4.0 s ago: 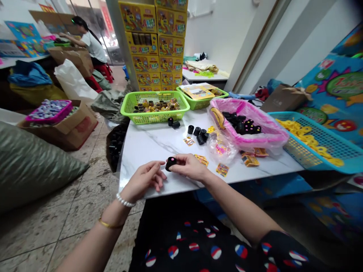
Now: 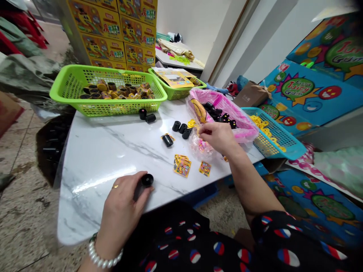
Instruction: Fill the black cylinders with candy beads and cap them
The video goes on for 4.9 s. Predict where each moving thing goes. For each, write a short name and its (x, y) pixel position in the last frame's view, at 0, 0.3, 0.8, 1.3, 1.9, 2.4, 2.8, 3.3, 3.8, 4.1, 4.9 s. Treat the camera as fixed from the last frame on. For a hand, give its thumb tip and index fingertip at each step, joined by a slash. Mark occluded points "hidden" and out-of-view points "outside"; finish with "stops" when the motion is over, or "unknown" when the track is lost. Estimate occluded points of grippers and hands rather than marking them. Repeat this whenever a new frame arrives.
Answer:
black plastic cylinder: (146, 181) (146, 182) (146, 183) (147, 182) (146, 184) (146, 185) (147, 184) (146, 185) (143, 188) (145, 185) (151, 179)
small yellow bead: hidden hidden (163, 175) hidden hidden hidden hidden (148, 183) (148, 183) (148, 183) (184, 150)
left hand: (151, 187)/(146, 174) (149, 187)/(147, 173) (149, 187)/(146, 175) (150, 188)/(148, 174) (148, 190)/(148, 176) (147, 191)/(148, 178) (147, 191)/(148, 178) (147, 190)/(151, 180) (147, 189)/(149, 178) (146, 191)/(146, 176) (154, 175)/(152, 185)
right hand: (200, 135)/(196, 136) (156, 165)/(155, 167) (175, 165)/(173, 164) (160, 175)/(160, 177) (149, 181)/(149, 182) (150, 183)/(146, 185) (151, 182)/(149, 184) (149, 185)/(148, 186) (145, 188)/(146, 184) (147, 194)/(145, 177) (151, 186)/(146, 177)

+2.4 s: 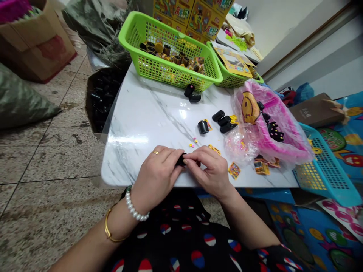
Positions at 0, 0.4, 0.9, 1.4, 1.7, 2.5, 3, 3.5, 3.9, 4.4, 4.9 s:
black plastic cylinder: (181, 160) (182, 159) (181, 160) (178, 162) (182, 159) (188, 156) (257, 134) hidden hidden hidden hidden
black plastic cylinder: (203, 127) (203, 127) (203, 127) (203, 127) (203, 127) (203, 127) (203, 127) (201, 124) (186, 151) (183, 153) (183, 156)
small yellow bead: hidden hidden (185, 159) (184, 159) (184, 158) (230, 142) (256, 133) hidden hidden hidden hidden
left hand: (180, 166)/(184, 154) (181, 166)/(185, 154) (182, 165)/(187, 157) (181, 164)/(185, 154) (180, 165)/(184, 152) (193, 154)/(186, 163) (188, 156)/(180, 150) (193, 158)/(184, 152) (193, 156)/(189, 144) (189, 161)/(187, 151) (185, 162)/(185, 153)
right hand: (189, 160)/(184, 160) (189, 160)/(187, 160) (186, 161)/(186, 162) (182, 163)/(183, 159) (185, 169)/(184, 152) (185, 163)/(183, 152) (252, 140)/(255, 129) (206, 124)/(208, 116) (193, 162)/(194, 145) (196, 147)/(194, 147) (196, 146)/(195, 147)

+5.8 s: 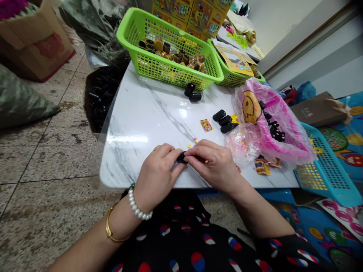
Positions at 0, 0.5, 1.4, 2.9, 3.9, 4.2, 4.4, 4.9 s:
black plastic cylinder: (182, 158) (183, 157) (184, 157) (191, 155) (257, 134) hidden hidden hidden
black plastic cylinder: (236, 126) (236, 126) (236, 126) (236, 126) (236, 126) (236, 126) (236, 126) (227, 124)
small pink bead: (185, 154) (186, 154) hidden hidden (242, 132) hidden hidden hidden
left hand: (184, 163)/(185, 154) (184, 163)/(186, 151) (185, 163)/(186, 155) (194, 157)/(190, 157) (214, 129)/(198, 132) (213, 121)/(207, 117) (206, 114)/(201, 116) (207, 120)/(206, 118)
right hand: (188, 156)/(185, 158) (190, 157)/(187, 156) (189, 157)/(187, 156) (191, 160)/(187, 152) (242, 140)/(243, 130) (289, 127)/(296, 116) (256, 130)/(253, 130) (229, 128)/(234, 122)

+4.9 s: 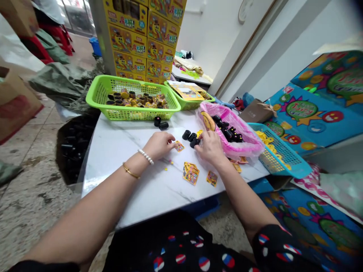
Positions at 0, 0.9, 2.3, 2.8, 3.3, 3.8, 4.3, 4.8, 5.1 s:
black plastic cylinder: (195, 142) (161, 137) (150, 189) (147, 191) (148, 191) (146, 192) (154, 186) (160, 184) (157, 185)
small yellow bead: hidden hidden (168, 177) (152, 189) (152, 189) (153, 187) (153, 185) hidden hidden
left hand: (177, 144)/(176, 142) (165, 145)/(164, 138) (155, 193)/(153, 185) (154, 193)/(154, 186) (153, 193)/(153, 185) (154, 195)/(153, 185) (152, 181)/(153, 179) (164, 180)/(156, 180) (161, 177)/(155, 179)
right hand: (198, 145)/(200, 139) (180, 157)/(178, 154) (172, 176)/(171, 178) (155, 185)/(155, 189) (154, 186)/(154, 188) (156, 188)/(153, 185) (154, 194)/(150, 181) (157, 190)/(153, 185) (156, 189)/(154, 186)

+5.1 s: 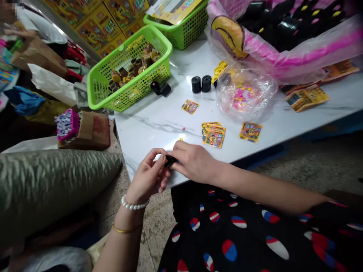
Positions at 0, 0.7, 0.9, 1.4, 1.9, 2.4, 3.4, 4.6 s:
black plastic cylinder: (206, 83) (206, 83) (206, 83) (206, 83) (206, 83) (206, 83) (186, 149) (183, 151)
left hand: (167, 155)/(166, 155) (171, 157)/(167, 154) (168, 159)/(168, 158) (163, 171)/(156, 152) (168, 174)/(161, 158) (164, 169)/(164, 158) (171, 167)/(165, 155) (168, 165)/(160, 159)
right hand: (171, 164)/(169, 160) (172, 163)/(170, 157) (174, 165)/(166, 155) (173, 166)/(164, 146) (177, 168)/(168, 160) (217, 48)/(216, 32) (182, 131)/(182, 134) (179, 153)/(175, 154)

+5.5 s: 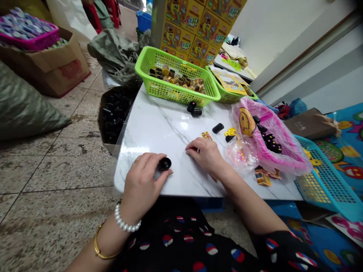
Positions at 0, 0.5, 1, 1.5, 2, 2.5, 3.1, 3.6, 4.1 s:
black plastic cylinder: (164, 164) (166, 163) (167, 163) (171, 165) (170, 165) (170, 165) (172, 164) (172, 164) (167, 163)
right hand: (188, 150)/(186, 152) (186, 146)/(184, 146) (184, 149)/(184, 149) (167, 165)/(165, 166) (165, 167)/(162, 165) (168, 167)/(164, 161) (162, 165)/(167, 165) (165, 163)/(172, 164) (161, 167)/(170, 164)

